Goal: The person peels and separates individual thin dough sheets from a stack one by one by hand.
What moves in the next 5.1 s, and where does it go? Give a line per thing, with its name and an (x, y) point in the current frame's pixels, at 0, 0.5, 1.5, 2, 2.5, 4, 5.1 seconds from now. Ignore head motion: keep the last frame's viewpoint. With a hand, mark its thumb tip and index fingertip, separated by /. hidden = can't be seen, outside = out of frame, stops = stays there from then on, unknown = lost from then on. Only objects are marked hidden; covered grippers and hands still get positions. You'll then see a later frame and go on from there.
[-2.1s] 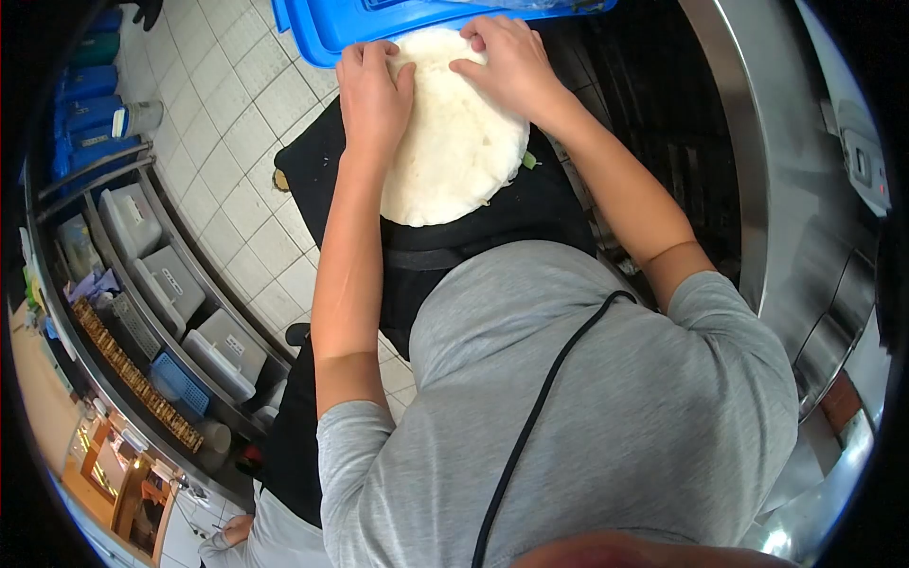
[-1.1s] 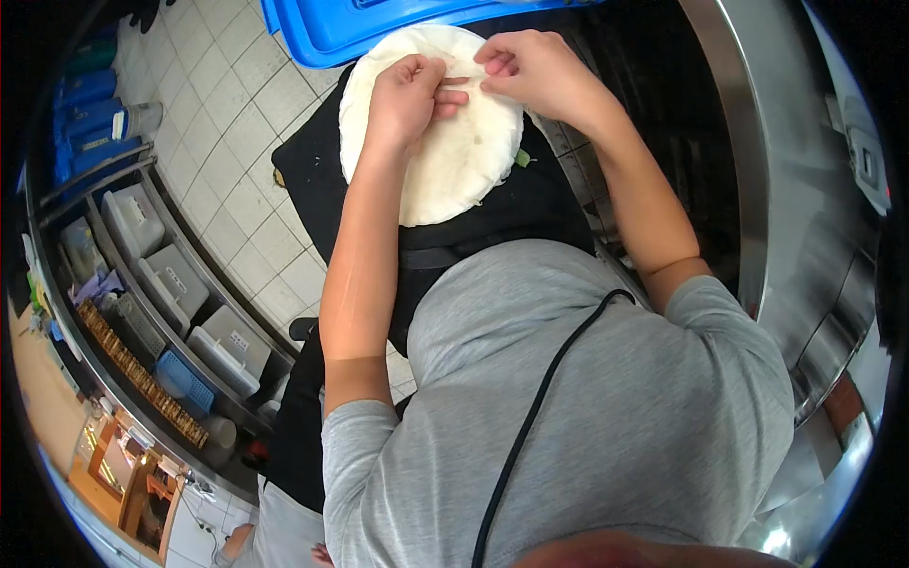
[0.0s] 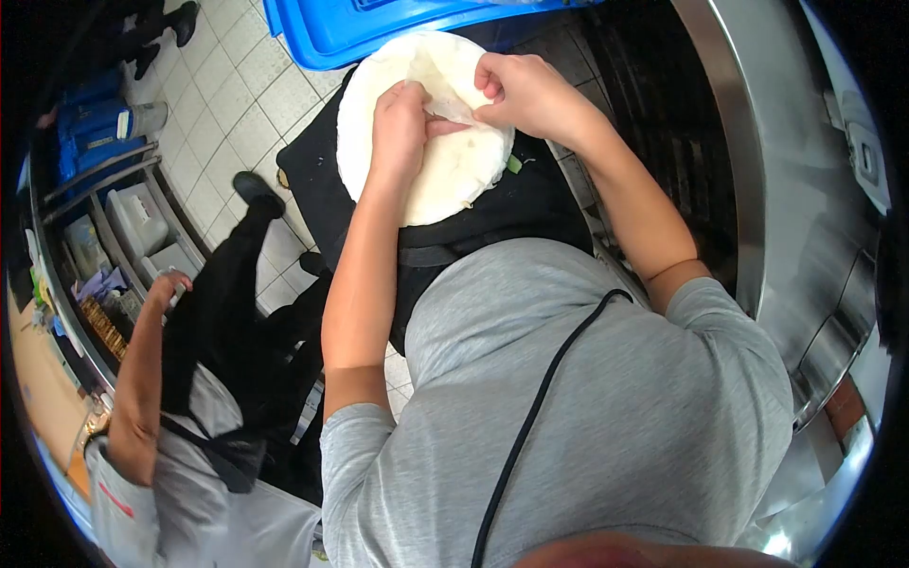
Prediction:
thin round dough sheet: (446, 145) (442, 134) (436, 109) (427, 120) (412, 97) (406, 105) (401, 112)
stack of round dough sheets: (426, 128) (426, 128) (433, 135) (422, 126) (410, 100) (410, 86) (410, 86)
left hand: (427, 83)/(448, 85) (418, 74)/(404, 85) (384, 90)/(386, 85) (381, 75)/(369, 91) (337, 95)/(326, 91) (340, 106)/(330, 95) (340, 123)/(334, 122)
right hand: (482, 110)/(485, 88) (429, 64)/(448, 57) (433, 62)/(444, 31) (394, 38)/(401, 19) (380, 19)/(390, 0) (452, 95)/(459, 81) (445, 114)/(440, 112)

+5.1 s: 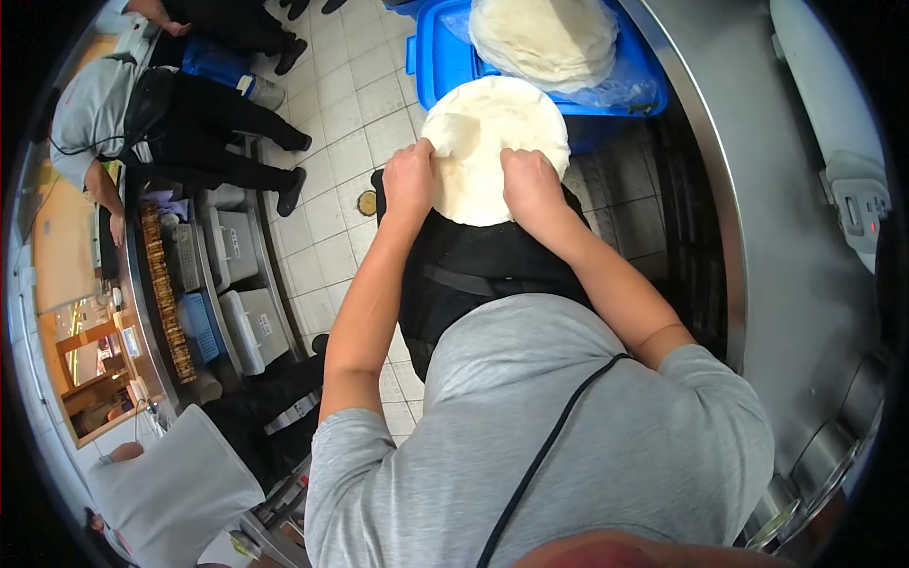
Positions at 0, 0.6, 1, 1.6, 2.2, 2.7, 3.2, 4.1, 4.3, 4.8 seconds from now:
thin round dough sheet: (480, 162) (472, 169) (474, 173) (477, 187) (463, 202) (511, 195) (487, 194) (432, 197) (435, 195) (439, 189)
stack of round dough sheets: (494, 145) (494, 145) (495, 145) (489, 146) (488, 148) stops
left hand: (431, 156)/(427, 153) (433, 168)/(424, 164) (457, 145)/(436, 118) (462, 179)/(462, 155) (450, 194)/(439, 183) (509, 191)/(522, 164) (476, 184)/(495, 175) (476, 213)/(447, 194) (471, 213)/(447, 199) (434, 195)/(423, 185)
right hand: (512, 172)/(509, 170) (497, 163)/(508, 147) (489, 158)/(493, 134) (485, 161)/(480, 142) (479, 193)/(476, 173) (518, 179)/(523, 174) (523, 177)/(526, 166) (486, 198)/(493, 177) stops

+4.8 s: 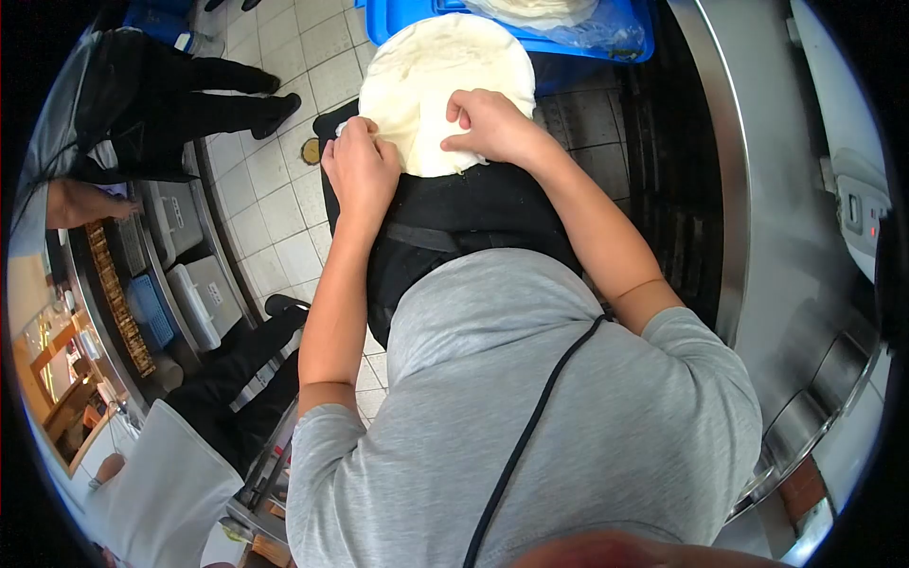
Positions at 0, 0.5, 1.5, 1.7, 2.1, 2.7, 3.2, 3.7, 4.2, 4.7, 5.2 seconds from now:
thin round dough sheet: (391, 133) (396, 134) (386, 136) (382, 142) (369, 165) (364, 168) (347, 192) (431, 151) (418, 73) (457, 119) outside
stack of round dough sheets: (445, 92) (443, 93) (445, 93) (446, 92) (445, 93) (440, 88) (444, 92) (436, 65) stops
left hand: (384, 141)/(372, 130) (415, 137)/(385, 123) (404, 112)/(374, 115) (401, 110)/(375, 116) (365, 128)/(353, 132) (376, 120)/(351, 129) (335, 150)/(324, 158) (373, 114)/(402, 101) (273, 109)/(320, 61) (350, 116)/(382, 104) (345, 113)/(388, 120)
right hand: (447, 148)/(456, 120) (447, 148)/(456, 121) (447, 149)/(456, 121) (448, 148)/(456, 119) (447, 147)/(455, 118) (450, 149)/(459, 119) (448, 146)/(458, 120) (406, 126)/(412, 117) (499, 60)/(479, 38) (463, 102)/(451, 71) outside

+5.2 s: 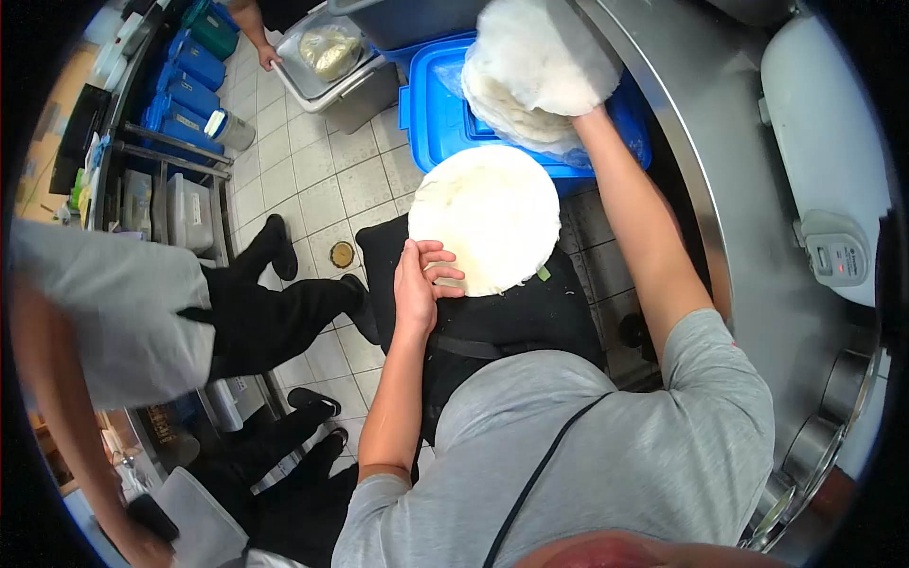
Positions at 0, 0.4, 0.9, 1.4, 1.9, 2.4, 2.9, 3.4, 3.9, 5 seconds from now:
thin round dough sheet: (547, 54) (539, 91) stops
stack of round dough sheets: (484, 220) (484, 220) (482, 231) (491, 238) (513, 244) stops
left hand: (406, 240)/(440, 247) (426, 240)/(433, 243) (419, 230)/(401, 222) (402, 245)/(411, 235) (449, 266)/(432, 269) (492, 213)/(471, 188) (514, 206)/(495, 192) (515, 196)/(520, 205) (513, 198)/(519, 205) (509, 194)/(511, 207)
right hand: (591, 51)/(554, 43) (599, 109)/(561, 119) (532, 203)/(544, 178) (546, 181)/(546, 157) (550, 199)/(561, 169) (540, 199)/(547, 178) (540, 200)/(539, 197) (540, 205)/(536, 199) (536, 212)/(536, 198) (524, 187)/(531, 183)

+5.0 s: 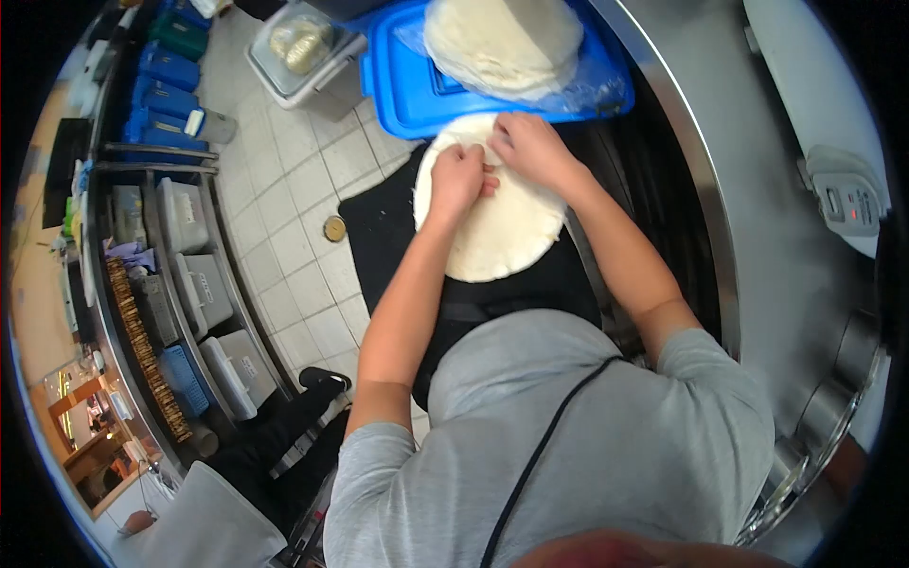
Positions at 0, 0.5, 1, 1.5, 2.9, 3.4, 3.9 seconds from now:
left hand: (479, 146)/(484, 160) (473, 152)/(479, 168) (468, 147)/(470, 167) (451, 162)/(453, 141) (436, 170)/(439, 158) (439, 171)/(441, 160) (427, 174)/(434, 159)
right hand: (495, 137)/(502, 133) (487, 136)/(494, 131) (475, 135)/(487, 129) (483, 141)/(486, 130) (525, 153)/(521, 152) (534, 159)/(530, 156) (534, 158)/(531, 158)

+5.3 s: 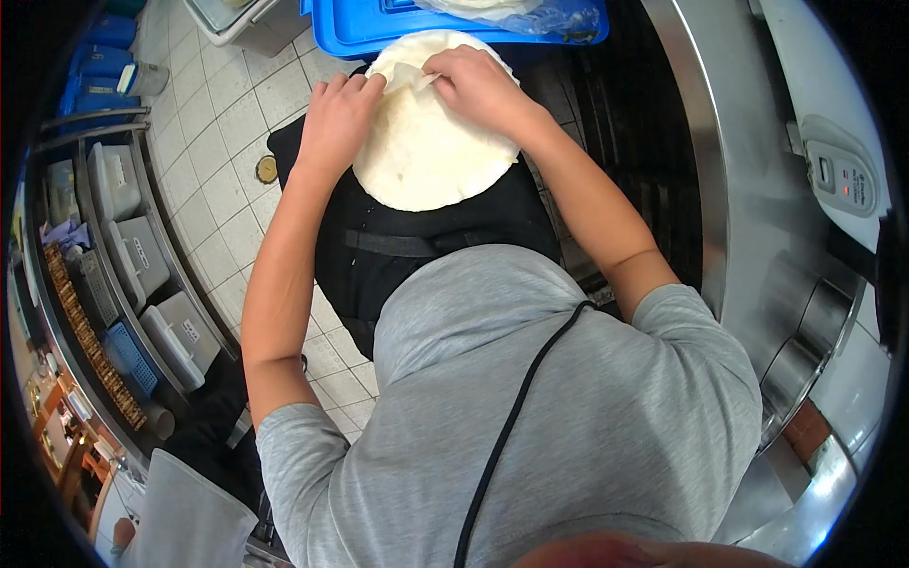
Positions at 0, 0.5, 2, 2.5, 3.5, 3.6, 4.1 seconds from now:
thin round dough sheet: (430, 132) (429, 137) (448, 131) (451, 130) (469, 147) (469, 147) (479, 150)
left hand: (376, 97)/(374, 88) (376, 105)/(377, 87) (413, 104)/(415, 94) (423, 117)/(424, 92) (484, 105)/(484, 91) (480, 110)/(482, 98) (473, 123)/(481, 103)
right hand: (437, 81)/(427, 69) (448, 95)/(429, 84) (501, 77)/(502, 68) (503, 81)/(503, 73) (499, 99)/(501, 88) (500, 105)/(503, 93) (507, 109)/(502, 97)

